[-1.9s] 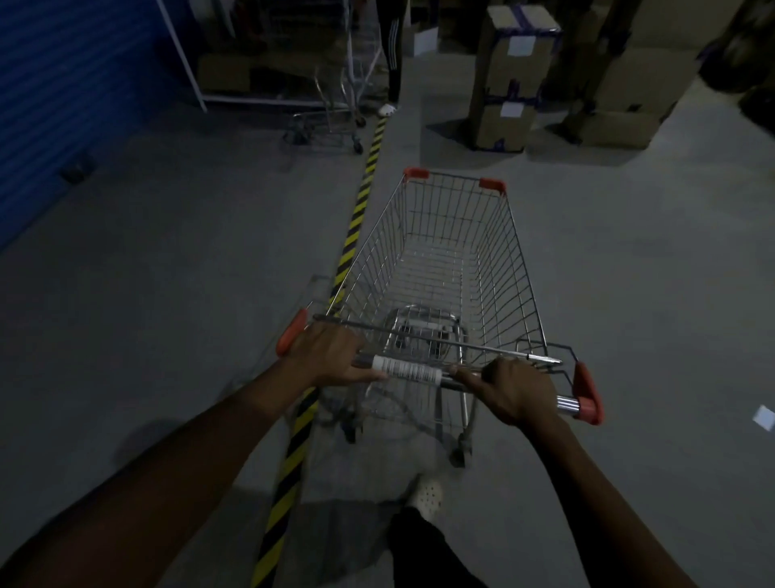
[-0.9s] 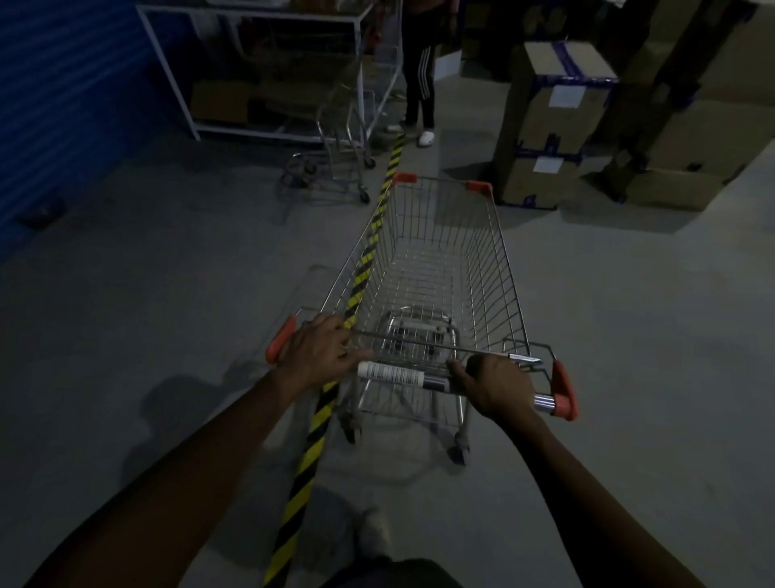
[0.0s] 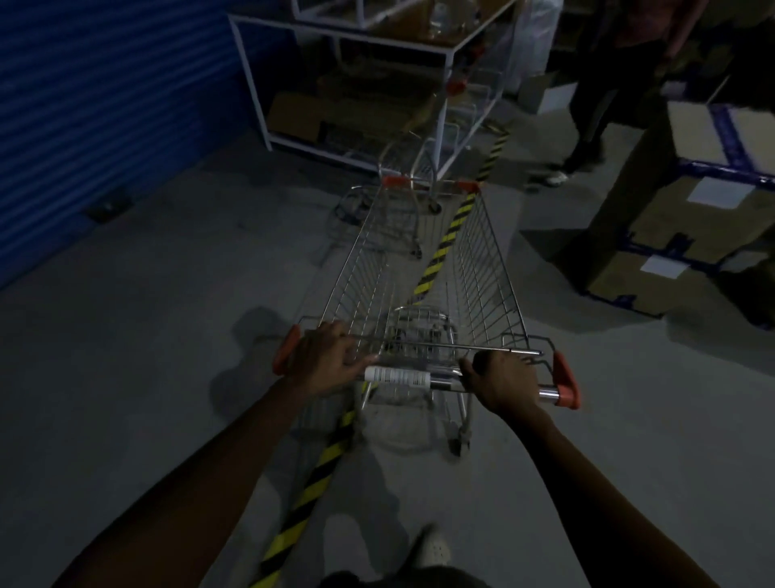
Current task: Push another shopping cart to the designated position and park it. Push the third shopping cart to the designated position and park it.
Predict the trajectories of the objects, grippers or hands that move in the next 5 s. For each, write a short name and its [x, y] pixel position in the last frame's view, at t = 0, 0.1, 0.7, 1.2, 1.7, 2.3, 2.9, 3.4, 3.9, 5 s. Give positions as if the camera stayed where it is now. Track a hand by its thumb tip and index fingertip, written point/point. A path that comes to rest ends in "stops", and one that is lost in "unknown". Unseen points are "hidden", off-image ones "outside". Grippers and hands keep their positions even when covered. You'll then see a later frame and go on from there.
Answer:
metal shopping cart with red corners: [421, 289] [426, 261] [397, 154] [367, 106] [359, 72] [328, 71] [341, 59] [352, 66] [371, 92] hidden
left hand: [378, 355]/[355, 351] [389, 330]/[364, 335] [369, 215]/[357, 231] [364, 159]/[354, 182] [359, 125]/[354, 150] [356, 127]/[348, 145] [363, 106]/[363, 126] [392, 129]/[382, 140] [478, 138]/[471, 153] [552, 389]/[556, 420]
right hand: [463, 359]/[482, 381] [471, 330]/[490, 350] [439, 204]/[455, 215] [414, 152]/[425, 159] [391, 108]/[400, 120] [370, 96]/[375, 103] [359, 94]/[362, 98] [370, 111]/[363, 116] [432, 169]/[410, 168] [546, 333]/[515, 390]

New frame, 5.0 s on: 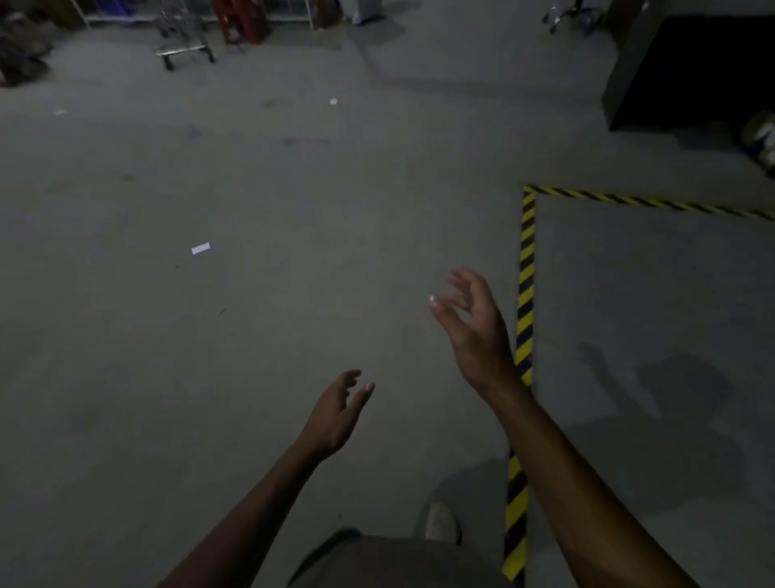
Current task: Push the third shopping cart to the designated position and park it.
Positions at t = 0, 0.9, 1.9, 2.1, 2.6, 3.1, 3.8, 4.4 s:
left hand: [370, 383]/[363, 372] [272, 50]/[271, 54] [302, 39]/[302, 47] [286, 4]/[286, 14] outside outside outside outside
right hand: [431, 296]/[448, 268] [355, 155]/[364, 149] outside [312, 6]/[317, 8] [302, 14]/[306, 13] outside outside outside

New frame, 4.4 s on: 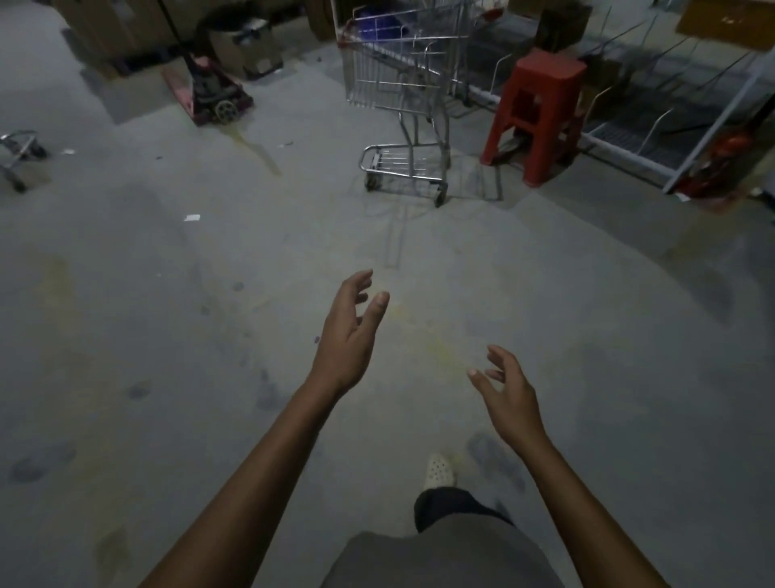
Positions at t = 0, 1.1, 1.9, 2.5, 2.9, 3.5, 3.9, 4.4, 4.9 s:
metal shopping cart with red corners: [403, 91] [403, 91] [403, 91] [403, 91] [402, 102] [387, 107] [376, 109] [352, 111] [329, 117]
left hand: [382, 292]/[374, 269] outside outside outside [505, 8]/[485, 5] [497, 8]/[473, 17] [486, 11]/[461, 20] [457, 13]/[433, 22] [424, 16]/[402, 28]
right hand: [471, 370]/[487, 346] [477, 83]/[487, 78] outside outside outside outside/[475, 1] [471, 0]/[465, 2] [443, 2]/[437, 7] [414, 6]/[408, 13]

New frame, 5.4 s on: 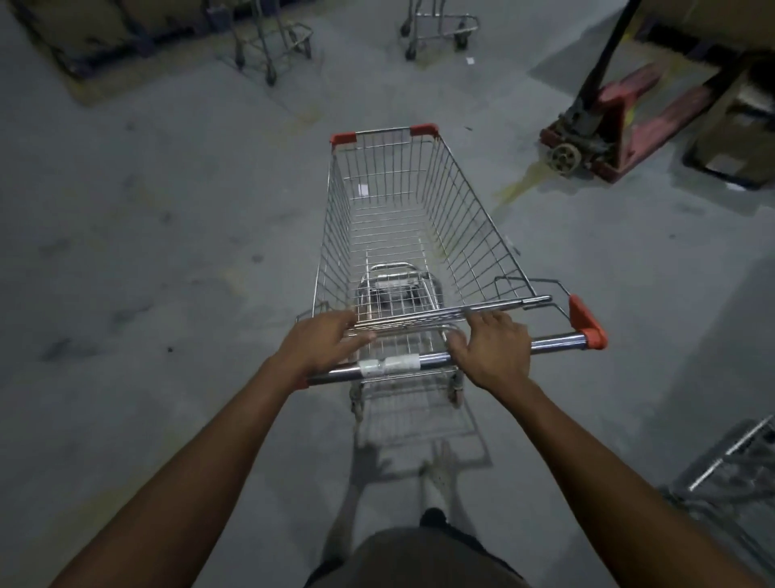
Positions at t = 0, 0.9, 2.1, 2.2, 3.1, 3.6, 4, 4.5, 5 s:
metal shopping cart with red corners: [400, 257] [313, 205] [181, 154] [167, 151] [43, 145] outside outside outside outside
left hand: [375, 334]/[354, 335] [278, 249]/[271, 250] [205, 144]/[184, 156] [193, 140]/[173, 155] [42, 113]/[32, 137] outside outside outside outside
right hand: [455, 332]/[468, 315] [363, 241]/[361, 208] [237, 130]/[231, 126] [223, 120]/[218, 122] [80, 107]/[83, 108] [5, 77]/[18, 92] outside outside outside

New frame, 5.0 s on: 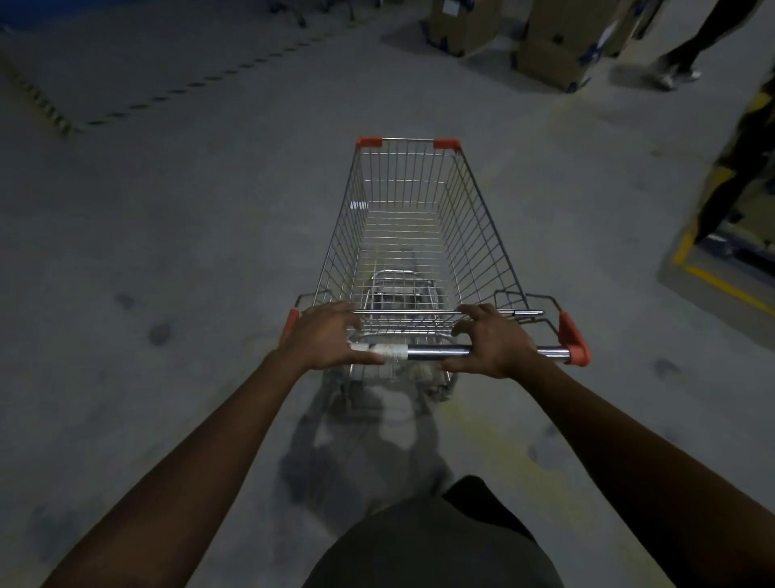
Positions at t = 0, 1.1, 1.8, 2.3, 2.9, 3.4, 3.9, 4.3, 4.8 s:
metal shopping cart with red corners: [406, 257] [373, 83] [347, 14] outside outside outside outside outside outside
left hand: [386, 360]/[364, 328] [373, 139]/[355, 145] [345, 50]/[333, 65] [351, 17]/[339, 28] outside/[341, 5] outside outside outside outside
right hand: [439, 364]/[453, 331] [408, 137]/[412, 136] [373, 51]/[380, 61] [375, 26]/[378, 25] outside/[377, 1] outside outside outside outside

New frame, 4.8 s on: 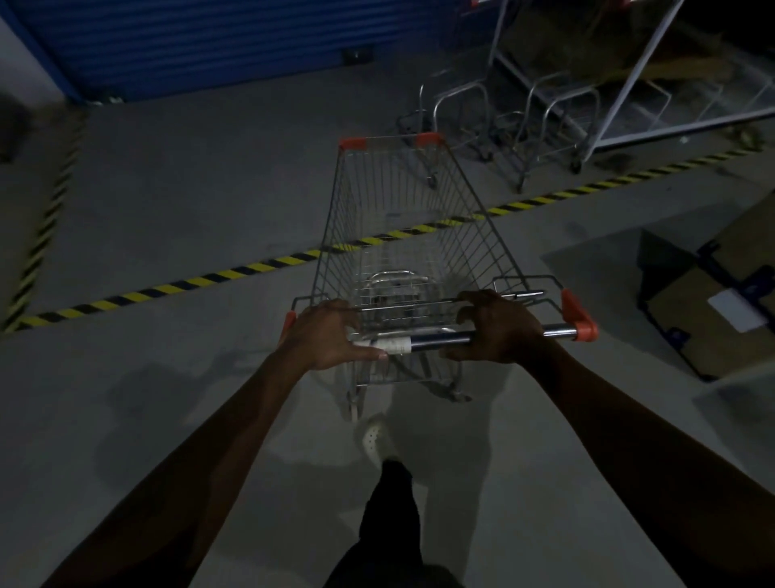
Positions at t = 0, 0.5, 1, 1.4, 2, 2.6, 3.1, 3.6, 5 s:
metal shopping cart with red corners: [400, 252] [380, 138] [384, 82] [389, 51] [379, 14] outside outside outside outside
left hand: [384, 356]/[366, 326] [368, 208]/[354, 203] [380, 138]/[370, 133] [388, 99]/[371, 106] [374, 47]/[363, 58] [370, 19]/[361, 32] [383, 9]/[369, 28] [385, 12]/[369, 27] [387, 30]/[376, 36]
right hand: [445, 355]/[461, 326] [414, 214]/[429, 211] [418, 142]/[429, 142] [422, 102]/[430, 104] [402, 61]/[410, 62] [397, 32]/[406, 44] [406, 17]/[413, 31] [407, 4]/[410, 24] [401, 42]/[398, 34]

